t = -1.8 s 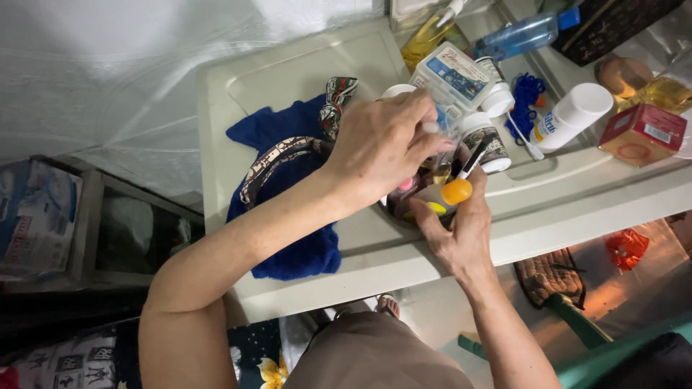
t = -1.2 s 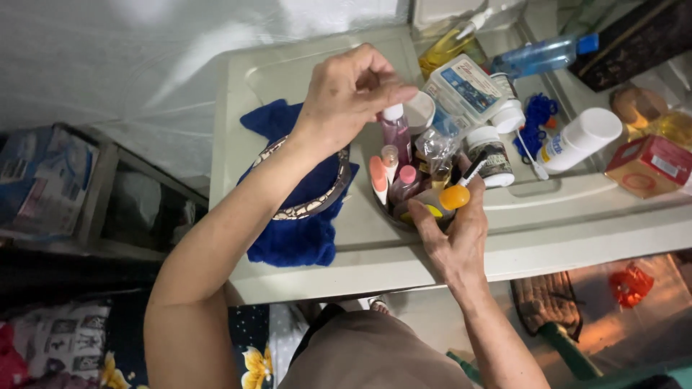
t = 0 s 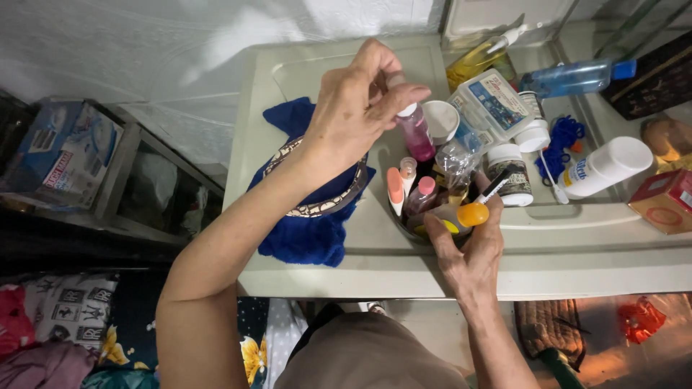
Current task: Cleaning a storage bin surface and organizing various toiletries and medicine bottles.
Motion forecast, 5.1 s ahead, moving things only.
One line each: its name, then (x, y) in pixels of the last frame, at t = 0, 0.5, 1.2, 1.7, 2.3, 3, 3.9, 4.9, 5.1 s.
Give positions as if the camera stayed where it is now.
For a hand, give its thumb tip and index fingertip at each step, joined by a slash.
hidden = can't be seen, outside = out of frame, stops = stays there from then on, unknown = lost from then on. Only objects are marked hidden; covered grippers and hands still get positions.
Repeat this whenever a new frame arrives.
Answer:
black cup of cosmetics: (437, 214) (437, 215) (436, 215) (412, 184) (413, 204) stops
pink spray bottle: (415, 130) (402, 140) (398, 167) (367, 137) (353, 139) (350, 145) (322, 130) (359, 164) (359, 167)
left hand: (420, 88)/(395, 78) (434, 93)/(395, 80) (457, 128)/(416, 100) (402, 123)/(395, 99) (398, 120)/(385, 98) (389, 134)/(379, 110) (363, 109)/(363, 89) (395, 172)/(387, 144) (384, 185)/(374, 157)
right hand: (430, 219)/(479, 175) (433, 218)/(482, 175) (430, 216)/(478, 172) (419, 187)/(437, 138) (426, 216)/(436, 177) (416, 224)/(435, 175) (417, 223)/(441, 168) (412, 222)/(436, 167) (412, 220)/(438, 166)

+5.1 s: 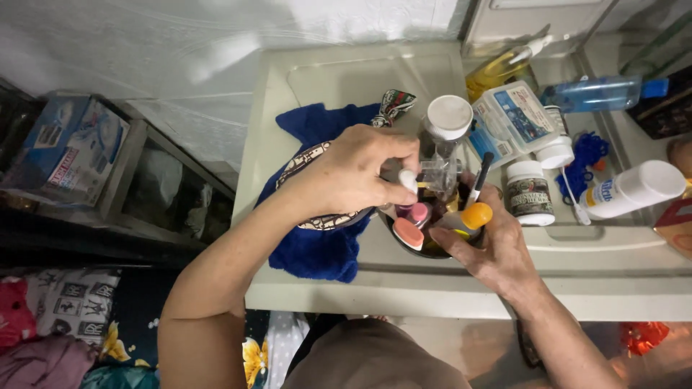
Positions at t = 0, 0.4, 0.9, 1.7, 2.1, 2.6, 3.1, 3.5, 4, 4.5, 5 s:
black cup of cosmetics: (432, 221) (435, 222) (468, 220) (466, 219) (486, 215) (484, 214) (398, 142) (311, 72) (307, 71) (258, 31) (258, 31)
pink spray bottle: (407, 194) (457, 166) stops
patterned fabric bow: (394, 106) (394, 106) (394, 106) (394, 106) (394, 106) (394, 106) (394, 106) (394, 106) (394, 106) (380, 101) (389, 110)
clear jar with white lid: (447, 120) (447, 120) (447, 120) (447, 120) (447, 120) (447, 120) (447, 120) (447, 120) (447, 120) (431, 117) (426, 121)
left hand: (412, 200)/(403, 171) (382, 206)/(392, 156) (432, 160)/(440, 139) (401, 178)/(406, 167) (400, 216)/(410, 197) (417, 224)/(418, 201) (372, 152)/(374, 129) (304, 91)/(298, 71) (307, 98)/(314, 73) (357, 111)/(371, 105) (382, 113)/(396, 110)
right hand: (436, 234)/(464, 179) (427, 268)/(466, 172) (458, 252)/(515, 179) (440, 249)/(487, 180) (444, 247)/(498, 190) (452, 244)/(496, 199) (482, 224)/(527, 176) (490, 174)/(514, 141) (423, 147)/(447, 95) (420, 141)/(453, 97) (411, 143)/(446, 101)

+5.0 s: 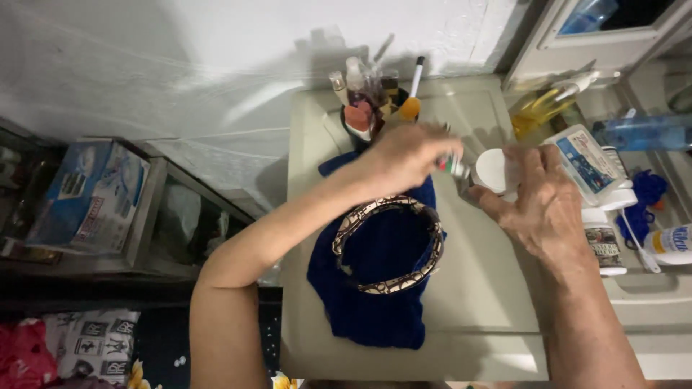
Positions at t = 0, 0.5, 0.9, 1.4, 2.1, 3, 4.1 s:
black cup of cosmetics: (376, 117) (376, 117) (376, 117) (376, 117) (350, 113) (332, 96) (332, 96)
patterned fabric bow: (451, 162) (382, 89) (371, 102) (348, 92) (314, 78) stops
patterned headband: (387, 244) (387, 244) (387, 244) (387, 244) (387, 244) (387, 244) (418, 225)
left hand: (437, 161)/(453, 158) (399, 80)/(387, 75) (381, 95)/(376, 80) (387, 113)/(393, 92) (340, 134)/(352, 115) (338, 136)/(336, 134) (356, 218)/(366, 217)
right hand: (474, 194)/(511, 150) (476, 198)/(515, 155) (478, 198)/(515, 154) (477, 195)/(516, 151) (482, 196)/(512, 156) (496, 191)/(516, 147) (477, 225)/(473, 162)

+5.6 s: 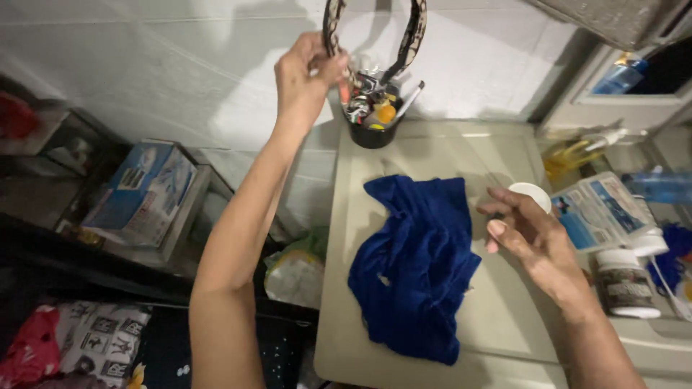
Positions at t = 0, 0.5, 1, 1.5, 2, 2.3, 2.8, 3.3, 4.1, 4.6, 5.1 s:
patterned headband: (375, 27) (406, 48) (403, 64) (453, 109) stops
clear plastic box with blue label: (598, 212) (598, 212) (598, 212) (598, 212) (598, 194) (653, 181) (527, 265) (528, 262) (531, 256) (523, 260) (514, 268)
blue cloth: (415, 267) (415, 267) (415, 267) (415, 267) (415, 267) (415, 267) (425, 262) (515, 268) (475, 297) (446, 292) (446, 292)
left hand: (345, 59)/(338, 46) (373, 56)/(367, 48) (377, 80)/(361, 69) (374, 77)/(348, 22) (512, 228)/(509, 167) (490, 250)/(491, 189) (431, 257)/(431, 243) (573, 306)/(576, 271) (462, 219)/(488, 224) (463, 252)/(461, 220) (486, 312)/(508, 236)
right hand: (492, 226)/(491, 193) (491, 230)/(490, 201) (493, 228)/(489, 200) (517, 221)/(515, 198) (591, 230)/(644, 183) (625, 223)/outside (531, 314)/(562, 234) (513, 309)/(575, 225) (522, 316)/(581, 236) (528, 304)/(573, 232) (513, 313)/(560, 225)

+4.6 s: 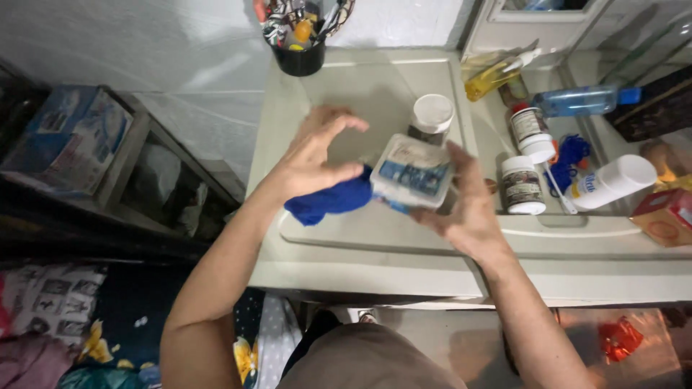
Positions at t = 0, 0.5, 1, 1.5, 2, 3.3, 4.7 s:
patterned headband: (330, 16) (330, 16) (330, 16) (330, 16) (330, 16) outside outside
clear plastic box with blue label: (413, 174) (398, 178) (362, 131) (372, 146) (375, 137) (358, 82) (367, 39)
small red carton: (665, 217) (665, 217) (665, 217) (633, 209) (569, 192) (339, 115) (339, 115)
left hand: (356, 169)/(355, 138) (371, 219)/(390, 146) (346, 154)/(327, 95) (364, 176)/(354, 122) (363, 176)/(355, 118) (310, 5)/outside outside
right hand: (414, 213)/(453, 142) (401, 221)/(438, 134) (633, 226)/outside unknown

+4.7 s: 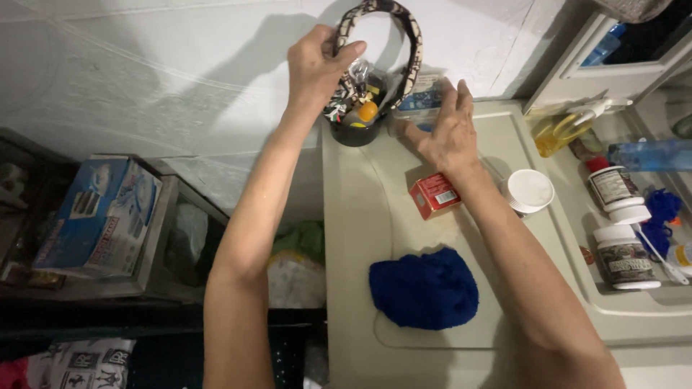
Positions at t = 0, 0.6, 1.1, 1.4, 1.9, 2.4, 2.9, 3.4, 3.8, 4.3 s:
patterned headband: (378, 52) (369, 48) (367, 49) (378, 78) stops
small red carton: (435, 194) (438, 135) (422, 79) (420, 87) stops
clear jar with white lid: (526, 193) (526, 193) (526, 193) (526, 193) (561, 184) (691, 183) (673, 184) (636, 184) (616, 179) outside
blue cloth: (424, 289) (424, 289) (424, 289) (424, 289) (431, 282) (472, 186) (492, 133) (574, 299) (427, 304) (363, 176)
left hand: (363, 46)/(345, 44) (351, 49)/(337, 44) (350, 53)/(331, 44) (349, 56)/(320, 24) (435, 312)/(446, 281) (484, 195)/(477, 165) (511, 144)/(499, 117) (589, 337)/(587, 293) (437, 342)/(433, 308) (377, 188)/(364, 161)
right hand: (402, 128)/(450, 81) (427, 149)/(464, 111) (435, 103)/(439, 54) (503, 203)/(529, 140) (538, 209)/(575, 147) (650, 199)/outside (638, 202)/outside (606, 196)/(670, 160) (601, 204)/(652, 165) (685, 200)/outside

